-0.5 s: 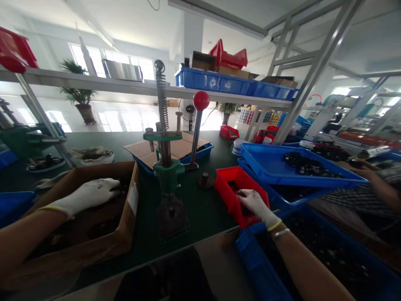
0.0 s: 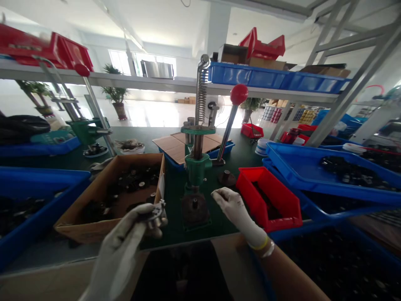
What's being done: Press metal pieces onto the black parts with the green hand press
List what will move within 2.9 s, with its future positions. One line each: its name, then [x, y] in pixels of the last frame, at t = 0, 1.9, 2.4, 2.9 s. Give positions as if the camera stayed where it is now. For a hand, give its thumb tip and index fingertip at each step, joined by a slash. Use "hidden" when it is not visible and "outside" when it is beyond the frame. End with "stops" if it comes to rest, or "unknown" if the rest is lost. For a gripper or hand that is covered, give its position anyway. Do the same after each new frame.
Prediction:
press lever with red knob: [230, 122] [230, 122] [235, 123] [242, 189]
right hand: [214, 193]/[213, 198] [241, 186]/[235, 177] [224, 82]/[231, 105] [258, 212]/[251, 224]

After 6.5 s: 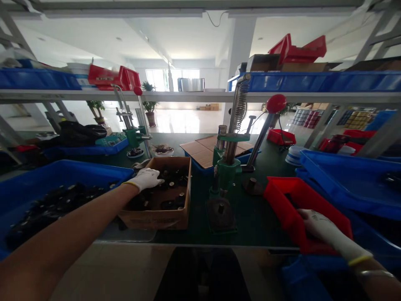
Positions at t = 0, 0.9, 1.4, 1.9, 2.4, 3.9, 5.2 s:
press lever with red knob: [264, 132] [264, 132] [264, 132] [264, 132] [264, 132] [274, 200] [269, 130]
black part with metal hub: hidden [172, 215] [207, 251] [207, 221] [214, 198] [215, 203] [214, 201]
small metal piece: hidden [304, 203] [222, 203] [224, 202] hidden hidden hidden
left hand: [163, 181]/[159, 179] [178, 219]/[170, 205] [205, 241]/[203, 233] [210, 226]/[203, 212] [219, 201]/[217, 194] [213, 204]/[216, 198] [219, 204]/[215, 197]
right hand: [295, 216]/[291, 213] [301, 203]/[300, 202] [225, 204]/[220, 203] [229, 207]/[221, 200] [238, 206]/[231, 202] [302, 233]/[293, 241] [269, 128]/[270, 117]

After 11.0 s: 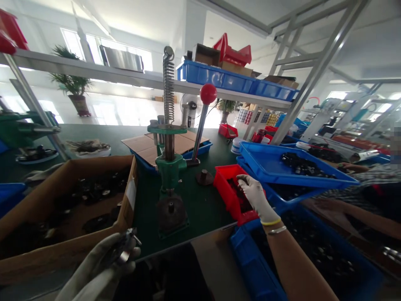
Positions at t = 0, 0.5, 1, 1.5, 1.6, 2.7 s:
press lever with red knob: [202, 123] [202, 123] [202, 123] [202, 123] [202, 123] [210, 189]
black part with metal hub: hidden [152, 246] [156, 208] [162, 199] [162, 200] [162, 207]
small metal piece: [238, 180] [180, 198] [175, 196] hidden hidden hidden
right hand: [237, 179]/[236, 178] [183, 200]/[179, 199] [178, 199]/[172, 198] [190, 203]/[184, 202] [193, 202]/[187, 202] [231, 207]/[225, 222]

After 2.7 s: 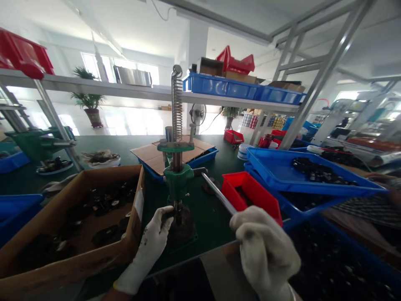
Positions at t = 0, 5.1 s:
press lever with red knob: [222, 199] [209, 129]
left hand: [172, 214]/[173, 207] [88, 206]/[94, 203]

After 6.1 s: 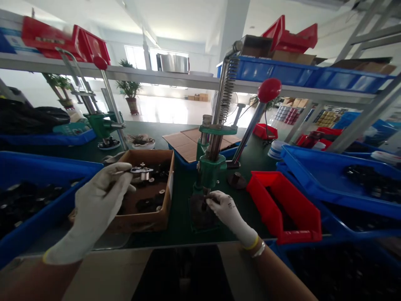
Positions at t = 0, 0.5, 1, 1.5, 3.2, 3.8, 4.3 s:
press lever with red knob: [253, 122] [253, 122] [253, 122] [253, 122] [258, 200] [253, 205] [253, 121]
black part with metal hub: hidden [180, 220] [192, 218] [196, 193] [199, 199] [200, 199] [194, 200]
right hand: [207, 200]/[203, 199] [211, 205]/[202, 201] [217, 211]/[210, 204] [231, 223]/[225, 216] [278, 235]/[273, 244] [260, 248]/[258, 255] [236, 156]/[242, 146]

